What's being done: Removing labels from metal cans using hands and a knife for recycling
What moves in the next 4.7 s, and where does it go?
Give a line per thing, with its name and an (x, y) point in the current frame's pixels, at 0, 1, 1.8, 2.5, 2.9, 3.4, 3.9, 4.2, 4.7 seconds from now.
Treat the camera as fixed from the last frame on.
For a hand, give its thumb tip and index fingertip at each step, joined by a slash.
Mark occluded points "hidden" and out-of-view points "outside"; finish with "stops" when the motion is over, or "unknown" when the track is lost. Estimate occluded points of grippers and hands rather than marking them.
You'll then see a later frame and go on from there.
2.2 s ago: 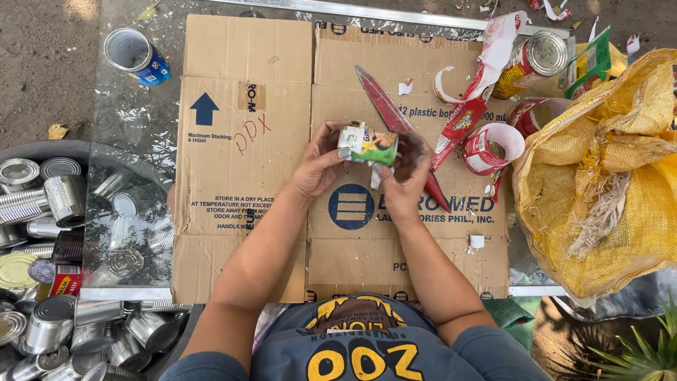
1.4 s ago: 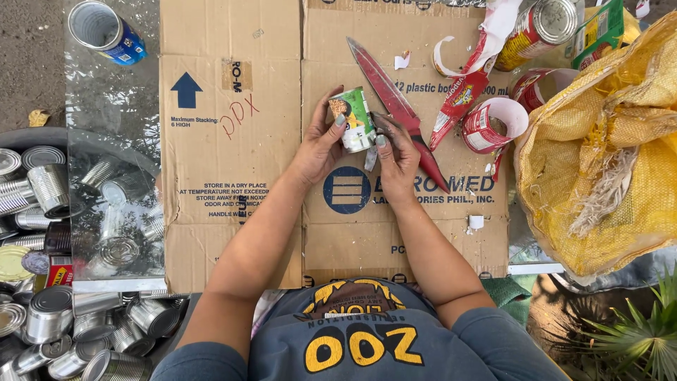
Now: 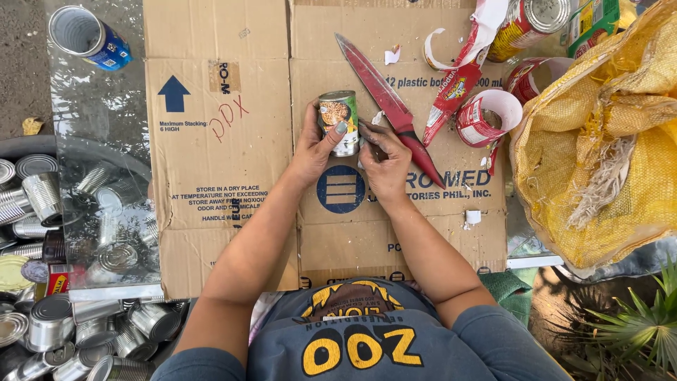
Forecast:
small tin can with green label: (338, 122) (340, 123) (336, 119) (335, 118) (337, 120) (335, 122) (339, 122) (342, 129) (338, 139)
left hand: (345, 126)/(333, 98) (351, 129)/(338, 104) (347, 135)/(335, 102) (343, 120)/(327, 98) (341, 117)/(328, 97) (330, 120)/(335, 101) (340, 121)/(340, 98) (346, 126)/(340, 88) (350, 128)/(346, 107)
right hand: (361, 143)/(361, 128) (352, 141)/(359, 135) (357, 143)/(355, 129) (355, 145)/(353, 129) (355, 144)/(353, 129) (359, 143)/(357, 130) (352, 141)/(355, 135) (349, 146)/(365, 118) (342, 152)/(361, 118)

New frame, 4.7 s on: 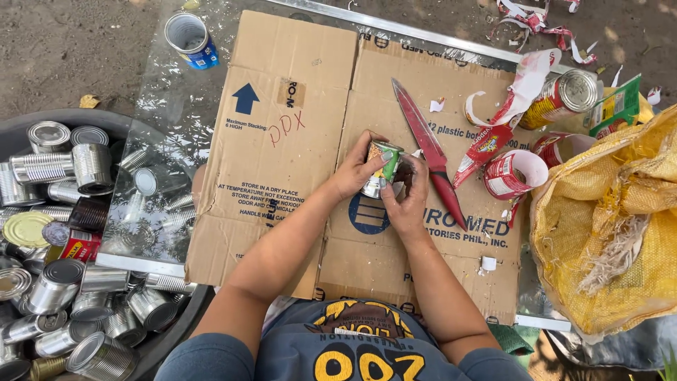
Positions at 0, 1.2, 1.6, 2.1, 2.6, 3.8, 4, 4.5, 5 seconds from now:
small tin can with green label: (380, 169) (379, 168) (381, 167) (382, 169) (384, 168) (378, 170) (375, 166) (374, 164) (372, 157)
left hand: (392, 162)/(389, 145) (386, 149)/(388, 147) (389, 155)/(390, 146) (388, 156)/(391, 144) (382, 158)/(381, 144) (377, 154)/(395, 150) (366, 143)/(394, 137) (365, 144)/(392, 137) (365, 142)/(391, 131)
right hand: (383, 179)/(404, 155) (380, 176)/(399, 151) (382, 177)/(403, 154) (385, 178)/(400, 153) (391, 178)/(406, 156) (419, 173)/(414, 166) (418, 178)/(404, 178) (411, 176)/(399, 178) (396, 176)/(399, 161)

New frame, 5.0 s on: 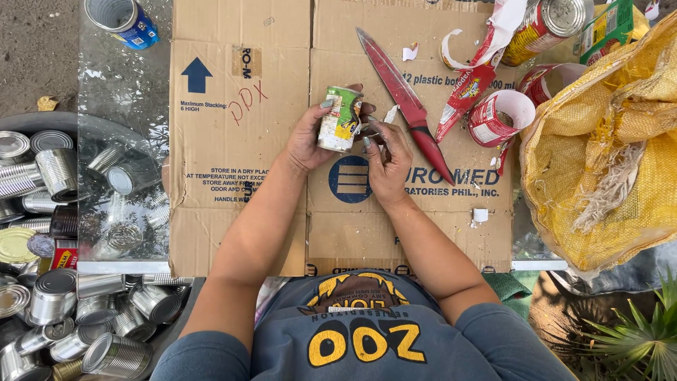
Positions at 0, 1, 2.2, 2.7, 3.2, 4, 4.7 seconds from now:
small tin can with green label: (340, 119) (350, 137) (344, 127) (345, 126) (347, 126) (348, 122) (351, 132)
left hand: (328, 103)/(358, 85) (343, 115)/(358, 125) (344, 115)/(362, 104) (355, 133)/(355, 85) (358, 131)/(357, 87) (337, 111)/(351, 112) (347, 120)/(359, 114)
right hand: (368, 136)/(370, 118) (408, 121)/(408, 116) (352, 151)/(367, 111) (365, 142)/(367, 115) (364, 140)/(367, 119) (360, 145)/(365, 124) (368, 138)/(376, 115)

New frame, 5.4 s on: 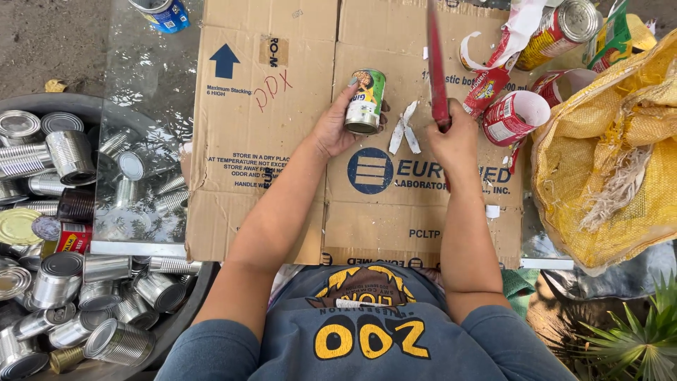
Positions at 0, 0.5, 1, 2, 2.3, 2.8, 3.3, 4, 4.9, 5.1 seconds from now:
small tin can with green label: (365, 101) (373, 104) (378, 103) (375, 104) (373, 104) (377, 106) (378, 109) (381, 107) (378, 111) (372, 110)
red kitchen knife: (437, 79) (376, 101) (391, 105) (408, 85) (426, 96) (431, 107) stops
left hand: (356, 79)/(377, 93) (375, 83)/(382, 86) (363, 85)/(377, 95) (369, 83)/(377, 91) (367, 88)/(376, 88) (384, 99)/(378, 75) (379, 102)/(380, 83) (383, 97)/(386, 89) (364, 94)/(383, 91) (368, 103)/(377, 84)
right hand: (433, 127)/(435, 119) (400, 135)/(398, 127) (401, 134)/(404, 129) (417, 123)/(419, 120) (426, 130)/(441, 116) (392, 110)/(393, 116) (396, 115)/(393, 122) (403, 112)/(399, 118) (426, 121)/(415, 126) (409, 123)/(403, 123)

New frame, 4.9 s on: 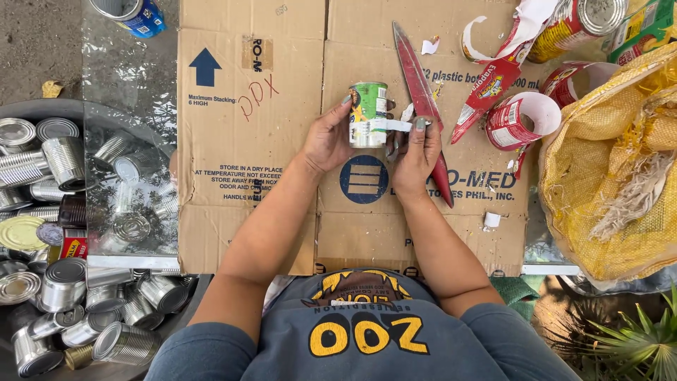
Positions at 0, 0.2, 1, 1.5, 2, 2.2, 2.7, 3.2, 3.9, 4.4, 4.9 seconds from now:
left hand: (352, 97)/(374, 92) (356, 107)/(368, 84) (368, 119)/(357, 72) (371, 118)/(358, 73) (371, 117)/(365, 75) (374, 119)/(368, 76) (376, 117)/(372, 82) (368, 113)/(374, 80) (362, 119)/(360, 65) (370, 129)/(361, 68) (366, 121)/(357, 69)
right hand: (423, 122)/(411, 128) (403, 126)/(398, 125) (379, 135)/(379, 123) (386, 129)/(400, 122) (393, 121)/(393, 119) (383, 126)/(389, 125) (391, 126)/(395, 125) (396, 128)/(407, 120) (373, 135)/(386, 105) (377, 139)/(384, 111) (383, 129)/(382, 119)

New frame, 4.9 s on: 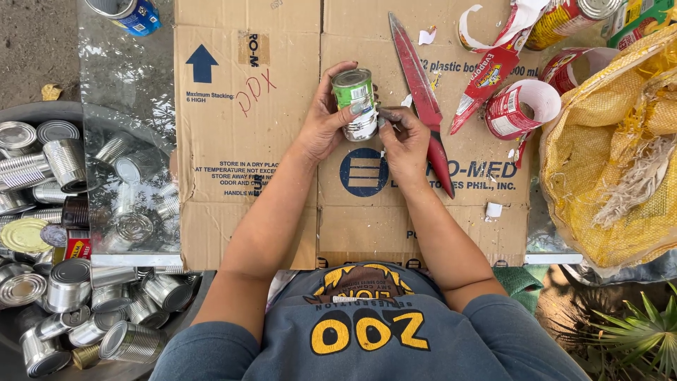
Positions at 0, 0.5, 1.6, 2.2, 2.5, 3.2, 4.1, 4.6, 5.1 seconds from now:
red kitchen knife: (424, 104) (424, 104) (428, 97) (398, 109) (365, 102) hidden hidden hidden (368, 109)
left hand: (363, 117)/(352, 64) (355, 99)/(359, 65) (366, 95)/(369, 80) (350, 82)/(363, 91) (348, 87)/(359, 92) (344, 86)/(364, 93) (354, 92)/(365, 95) (340, 94)/(354, 95) (341, 94)/(357, 99)
right hand: (381, 124)/(379, 114) (382, 122)/(391, 96) (421, 115)/(429, 99) (409, 139)/(407, 132) (391, 132)/(387, 125) (400, 134)/(392, 127) (385, 136)/(384, 137) (391, 136)/(383, 133) (387, 128)/(380, 118)

